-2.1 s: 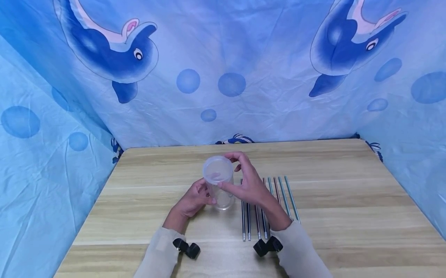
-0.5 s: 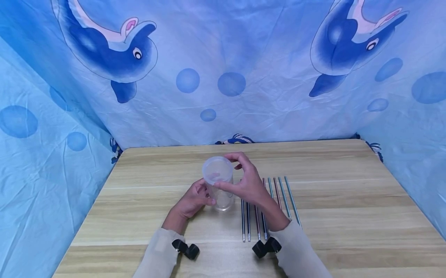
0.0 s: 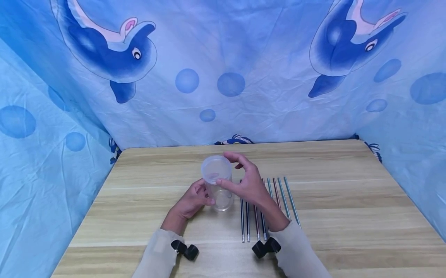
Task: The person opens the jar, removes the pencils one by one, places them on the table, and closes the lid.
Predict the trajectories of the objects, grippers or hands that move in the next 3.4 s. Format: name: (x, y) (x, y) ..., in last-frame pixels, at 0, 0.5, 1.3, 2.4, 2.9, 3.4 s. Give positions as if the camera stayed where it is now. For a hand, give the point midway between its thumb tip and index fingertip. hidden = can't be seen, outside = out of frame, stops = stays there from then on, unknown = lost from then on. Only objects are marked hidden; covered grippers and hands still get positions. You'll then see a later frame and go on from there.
right hand: (216, 167) (217, 168) (214, 171) (214, 169) (209, 173) (210, 173)

